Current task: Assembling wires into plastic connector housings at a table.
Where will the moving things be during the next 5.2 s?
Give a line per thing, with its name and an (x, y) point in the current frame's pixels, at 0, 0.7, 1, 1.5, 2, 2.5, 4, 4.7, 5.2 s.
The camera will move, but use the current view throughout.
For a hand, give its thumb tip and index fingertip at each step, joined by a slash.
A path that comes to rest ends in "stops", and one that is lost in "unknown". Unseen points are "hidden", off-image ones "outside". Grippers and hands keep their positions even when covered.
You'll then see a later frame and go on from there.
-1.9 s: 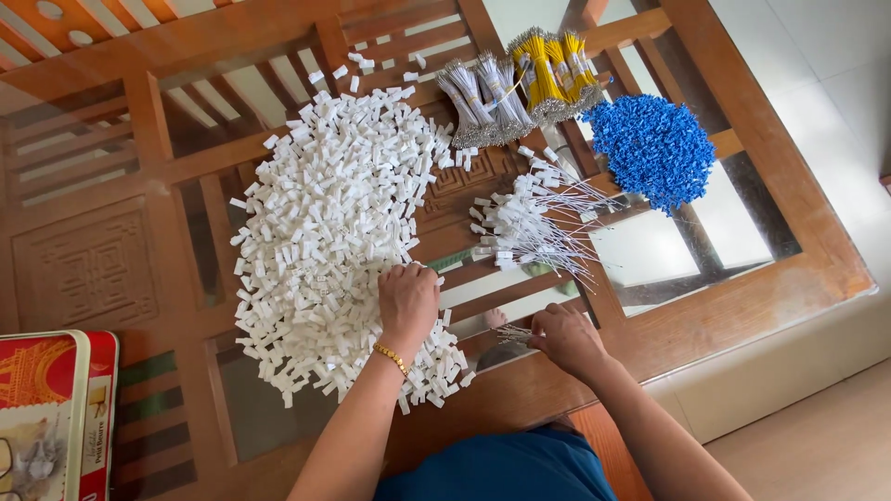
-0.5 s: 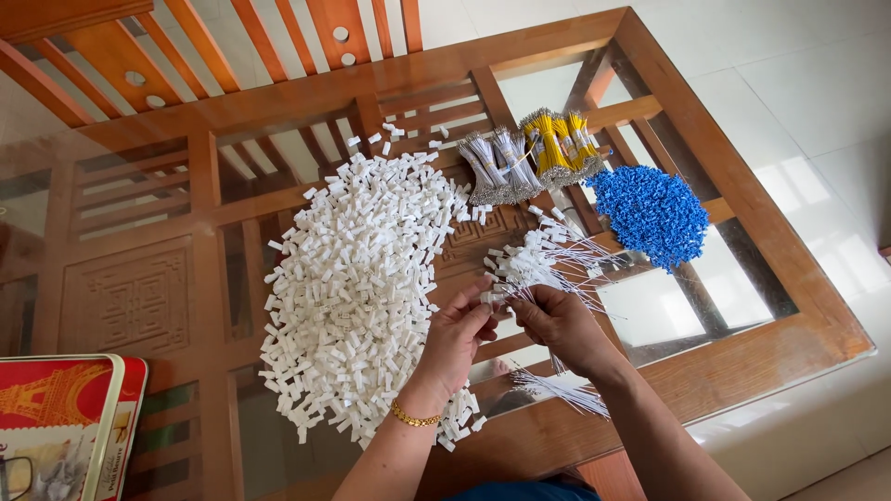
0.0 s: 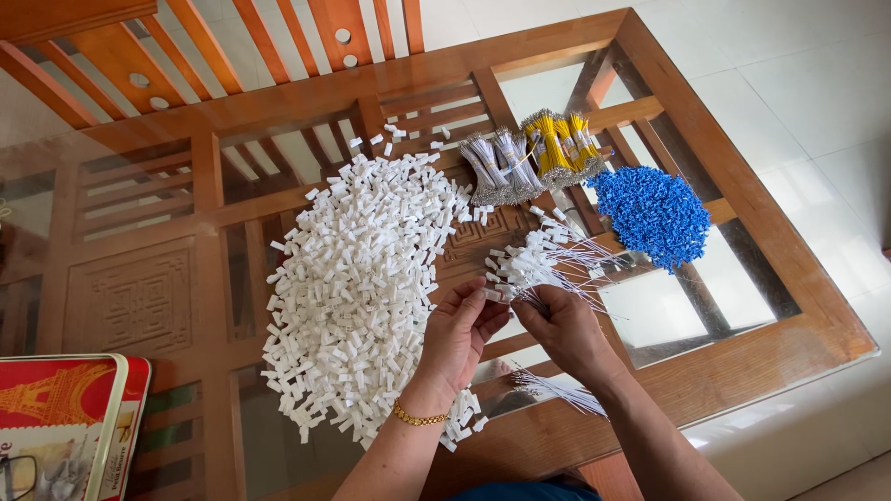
small bunch of white wires: (530, 298) (532, 297) (530, 298) (527, 297) (567, 276) (534, 296) (529, 302) stops
white plastic connector housing: (493, 294) (499, 297) (498, 297) (502, 293) (549, 268) hidden hidden hidden hidden
left hand: (479, 294)/(482, 282) (487, 296)/(486, 286) (485, 298)/(483, 289) (495, 294)/(492, 286) (467, 369)/(450, 352) (498, 303)/(503, 301) (494, 307)/(498, 299) (497, 308)/(499, 301) (493, 303)/(493, 297)
right hand: (516, 312)/(523, 320) (517, 310)/(527, 314) (511, 308)/(521, 313) (512, 305)/(527, 314) (550, 274)/(552, 270) (517, 309)/(521, 310) (513, 312)/(519, 317) (509, 306)/(510, 312) (505, 308)/(507, 309)

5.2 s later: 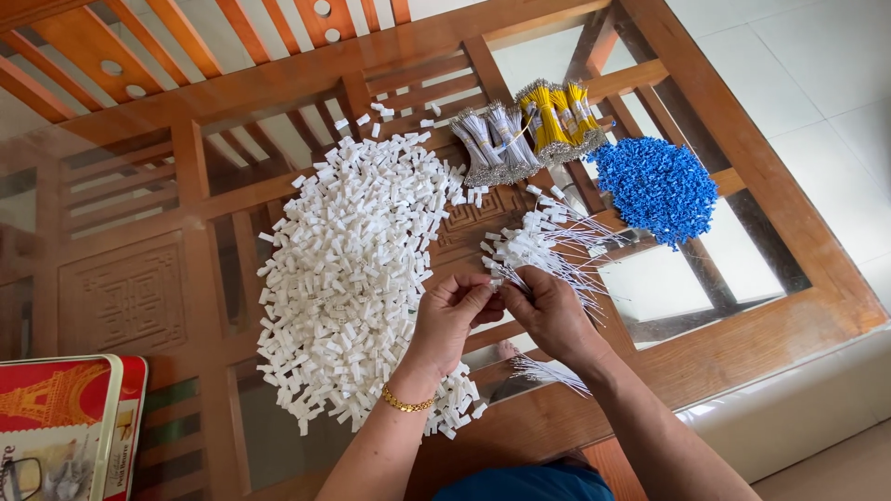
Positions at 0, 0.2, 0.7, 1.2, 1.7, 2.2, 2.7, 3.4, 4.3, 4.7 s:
small bunch of white wires: (521, 284) (515, 281) (558, 265) (524, 283) (523, 283) (525, 285) (518, 294) (520, 289) (518, 292) (554, 267)
white plastic connector housing: (496, 283) (492, 280) (532, 256) hidden hidden hidden hidden hidden hidden hidden
white plastic connector housing: hidden hidden hidden (493, 285) (498, 287) (496, 283) (496, 290) (500, 284) (503, 287) (539, 265)
left hand: (486, 289)/(487, 284) (492, 281)/(492, 274) (452, 327)/(445, 326) (486, 298)/(490, 294) (494, 295)/(498, 289) (489, 289)/(488, 272) (495, 290)/(495, 274) (495, 289)/(496, 280) (497, 293)/(498, 282) (429, 280)/(431, 274)
right hand: (498, 294)/(500, 295) (498, 289)/(504, 289) (535, 266)/(538, 270) (511, 290)/(514, 298) (507, 289)/(507, 293) (511, 302)/(514, 293) (504, 304)/(504, 292) (510, 303)/(513, 296) (507, 302)/(510, 296) (542, 273)/(543, 268)

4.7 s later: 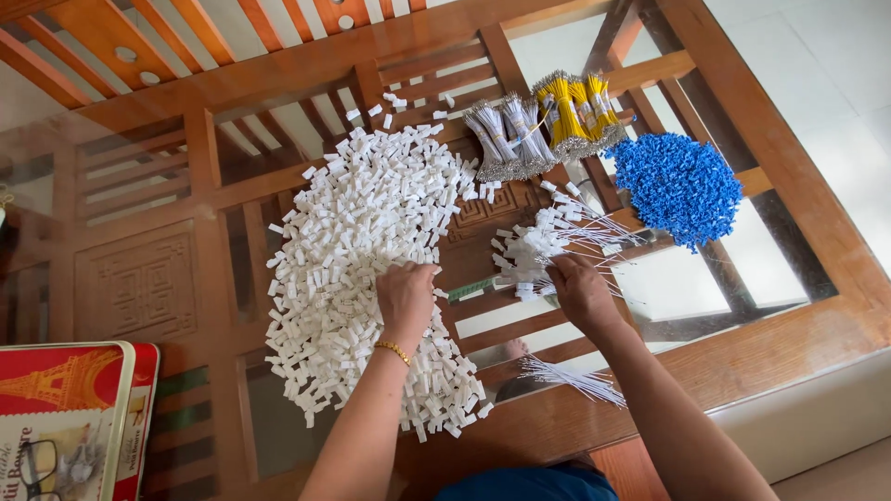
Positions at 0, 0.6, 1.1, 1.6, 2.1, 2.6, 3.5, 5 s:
small bunch of white wires: (561, 266) (538, 285) (531, 287) (535, 284) (531, 288) (521, 290) (558, 263) (546, 281)
white plastic connector housing: hidden (476, 276) (499, 285) (502, 283) (497, 286) (496, 285) (540, 257) hidden
left hand: (433, 275)/(435, 269) (477, 285)/(479, 275) (494, 290)/(502, 290) (492, 286)/(505, 278) (490, 291)/(496, 275) (491, 292)/(499, 282) (439, 275)/(435, 264) (491, 286)/(497, 264)
right hand: (549, 271)/(550, 266) (524, 290)/(528, 291) (512, 292)/(516, 297) (515, 290)/(517, 298) (513, 301)/(521, 295) (509, 300)/(511, 295) (540, 266)/(540, 262) (533, 273)/(531, 274)

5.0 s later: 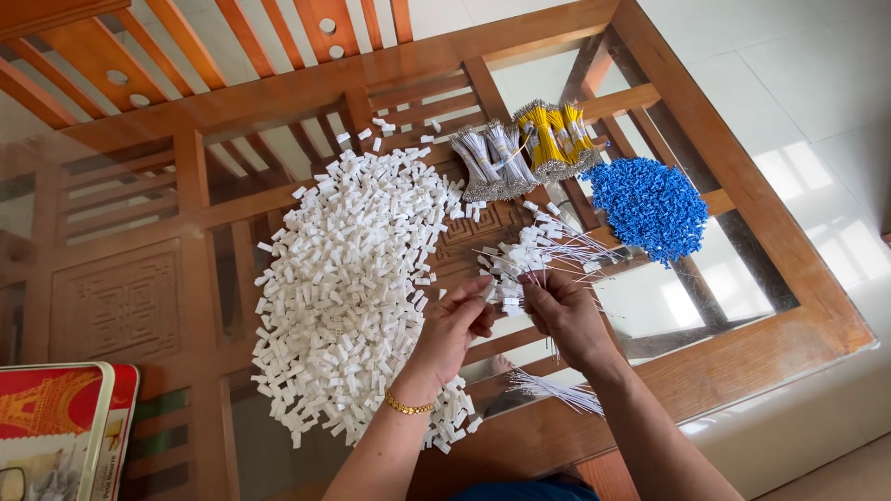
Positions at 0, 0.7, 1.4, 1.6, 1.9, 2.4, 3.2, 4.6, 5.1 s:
small bunch of white wires: (537, 295) (522, 306) (514, 314) (516, 307) (515, 308) (510, 305) (523, 310) (537, 309) (533, 309)
white plastic connector housing: (489, 289) (494, 306) (479, 307) (477, 306) (485, 305) (491, 302) (504, 307) hidden hidden
left hand: (483, 301)/(490, 280) (490, 312)/(490, 308) (463, 301)/(464, 293) (462, 300)/(463, 292) (472, 305)/(471, 296) (471, 303)/(470, 295) (471, 316)/(469, 301) (510, 310)/(508, 302) (487, 304)/(495, 299)
right hand: (524, 287)/(522, 288) (504, 310)/(505, 320) (498, 318)/(502, 326) (505, 313)/(506, 323) (500, 317)/(506, 324) (502, 318)/(503, 323) (515, 314)/(515, 315) (528, 312)/(528, 315) (512, 316)/(513, 320)

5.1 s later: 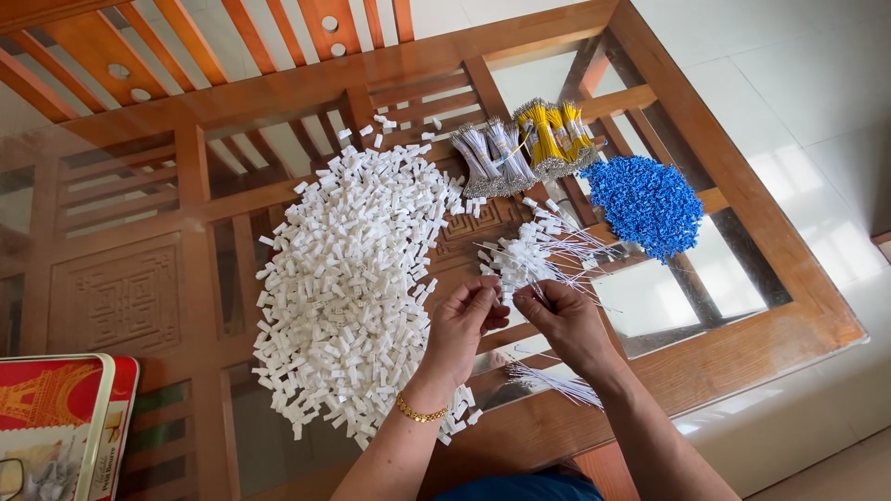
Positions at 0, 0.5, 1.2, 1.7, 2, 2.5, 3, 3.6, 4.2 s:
left hand: (490, 289)/(497, 285) (502, 293)/(503, 293) (482, 287)/(483, 282) (483, 287)/(480, 283) (490, 292)/(485, 282) (494, 294)/(490, 285) (492, 298)/(488, 296) (522, 329)/(516, 320) (519, 343)/(513, 336)
right hand: (515, 301)/(516, 305) (507, 311)/(508, 305) (517, 307)/(517, 308) (519, 305)/(519, 306) (515, 306)/(516, 308) (519, 300)/(520, 304) (538, 289)/(526, 291) (509, 263)/(515, 257) (495, 252)/(499, 246)

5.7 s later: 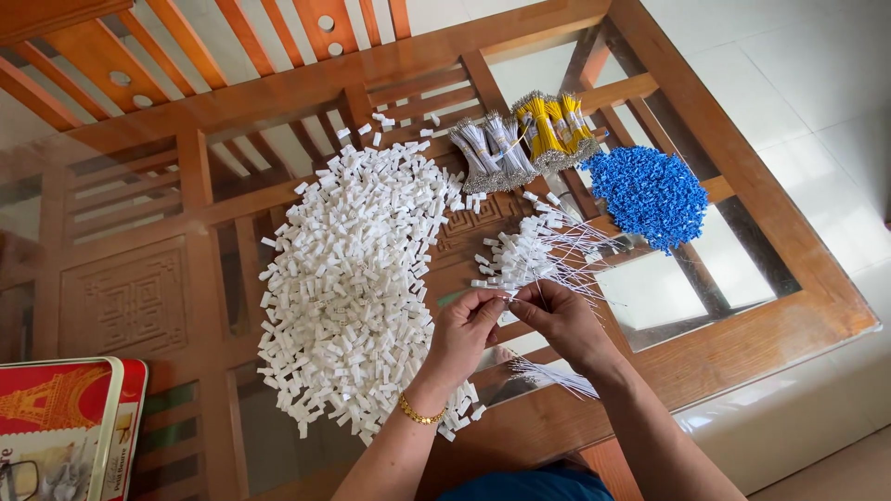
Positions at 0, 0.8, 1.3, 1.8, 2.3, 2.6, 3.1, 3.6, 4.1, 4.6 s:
small bunch of white wires: (532, 296) (537, 287) (530, 291) (528, 292) (557, 243) (552, 246) (533, 294) (523, 300) stops
white plastic connector housing: (507, 296) (500, 288) (500, 293) (501, 292) (542, 238) (537, 240) hidden hidden hidden hidden
left hand: (502, 302)/(508, 297) (483, 289)/(489, 283) (484, 288)/(488, 292) (488, 287)/(489, 293) (494, 384)/(486, 360) (478, 406)/(476, 392) (488, 293)/(492, 286) (493, 300)/(494, 298) stops
right hand: (510, 310)/(513, 304) (528, 298)/(523, 296) (518, 305)/(514, 307) (516, 303)/(517, 301) (543, 246)/(545, 246) (547, 253)/(538, 240) (520, 306)/(515, 306) (516, 309)/(517, 306) (513, 311)/(517, 312) (508, 314)/(508, 310)

